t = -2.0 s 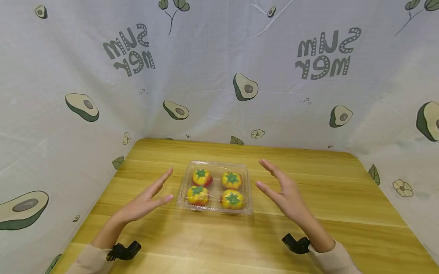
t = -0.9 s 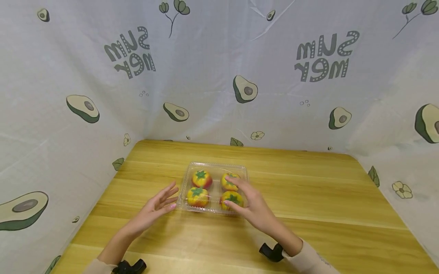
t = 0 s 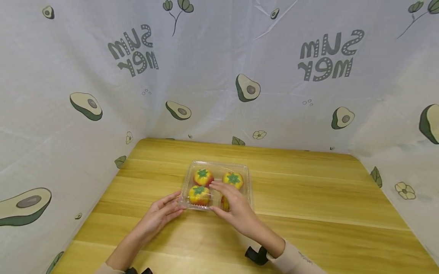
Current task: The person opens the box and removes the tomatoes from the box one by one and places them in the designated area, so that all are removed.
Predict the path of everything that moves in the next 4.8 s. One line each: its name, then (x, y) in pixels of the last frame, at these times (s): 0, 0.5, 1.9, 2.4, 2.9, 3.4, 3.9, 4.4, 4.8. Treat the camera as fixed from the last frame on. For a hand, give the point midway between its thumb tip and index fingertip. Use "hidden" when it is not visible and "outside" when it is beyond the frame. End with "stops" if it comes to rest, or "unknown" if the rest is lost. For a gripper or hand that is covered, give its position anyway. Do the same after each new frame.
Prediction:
right hand: (216, 198) (215, 200) (209, 206) (203, 205) (201, 204) stops

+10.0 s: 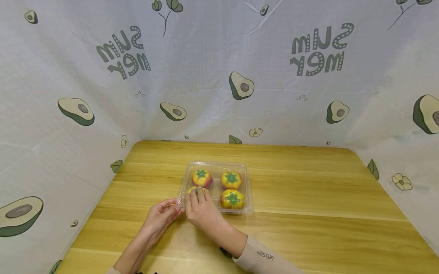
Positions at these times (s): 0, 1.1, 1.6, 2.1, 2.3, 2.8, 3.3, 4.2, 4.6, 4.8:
clear plastic clamshell box: (216, 188) (218, 186) (218, 186) (218, 185) (218, 185) (218, 184) (218, 184) (217, 181) stops
right hand: (196, 199) (197, 189) (197, 187) (200, 184) (202, 184) (202, 182) (209, 169) (230, 158) (232, 157) (234, 155)

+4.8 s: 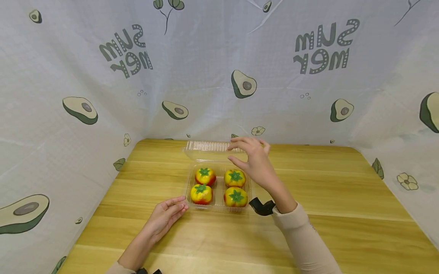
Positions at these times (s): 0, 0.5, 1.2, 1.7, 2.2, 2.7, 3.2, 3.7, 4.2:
clear plastic clamshell box: (219, 178) (220, 177) (219, 175) (219, 174) (220, 172) (220, 170) (220, 169) (221, 170) (221, 173)
right hand: (236, 154) (250, 145) (262, 149) (262, 151) (261, 147) (261, 141) (260, 139) (260, 139) (259, 143)

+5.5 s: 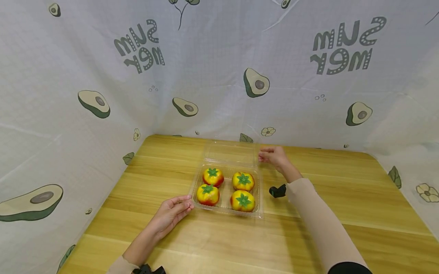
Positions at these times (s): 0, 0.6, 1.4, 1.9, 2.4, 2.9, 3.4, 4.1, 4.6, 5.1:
left hand: (198, 202) (198, 202) (196, 198) (195, 183) (197, 172) (201, 170) (204, 172) stops
right hand: (268, 152) (269, 152) (274, 148) (273, 150) (270, 155) (264, 170) (259, 186) (254, 195) (252, 198) (252, 203)

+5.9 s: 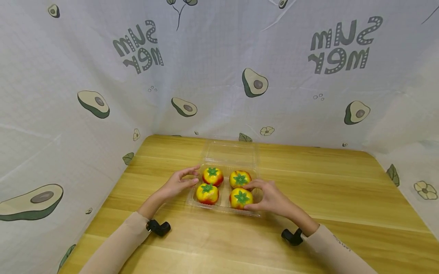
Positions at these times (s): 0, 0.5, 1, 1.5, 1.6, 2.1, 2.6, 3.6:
yellow-red tomato: (241, 199) (241, 197) (242, 194) (243, 192) (243, 192) (248, 189) (255, 184) (273, 172)
right hand: (252, 201) (252, 199) (254, 196) (255, 194) (255, 194) (260, 190) (268, 185) (287, 172)

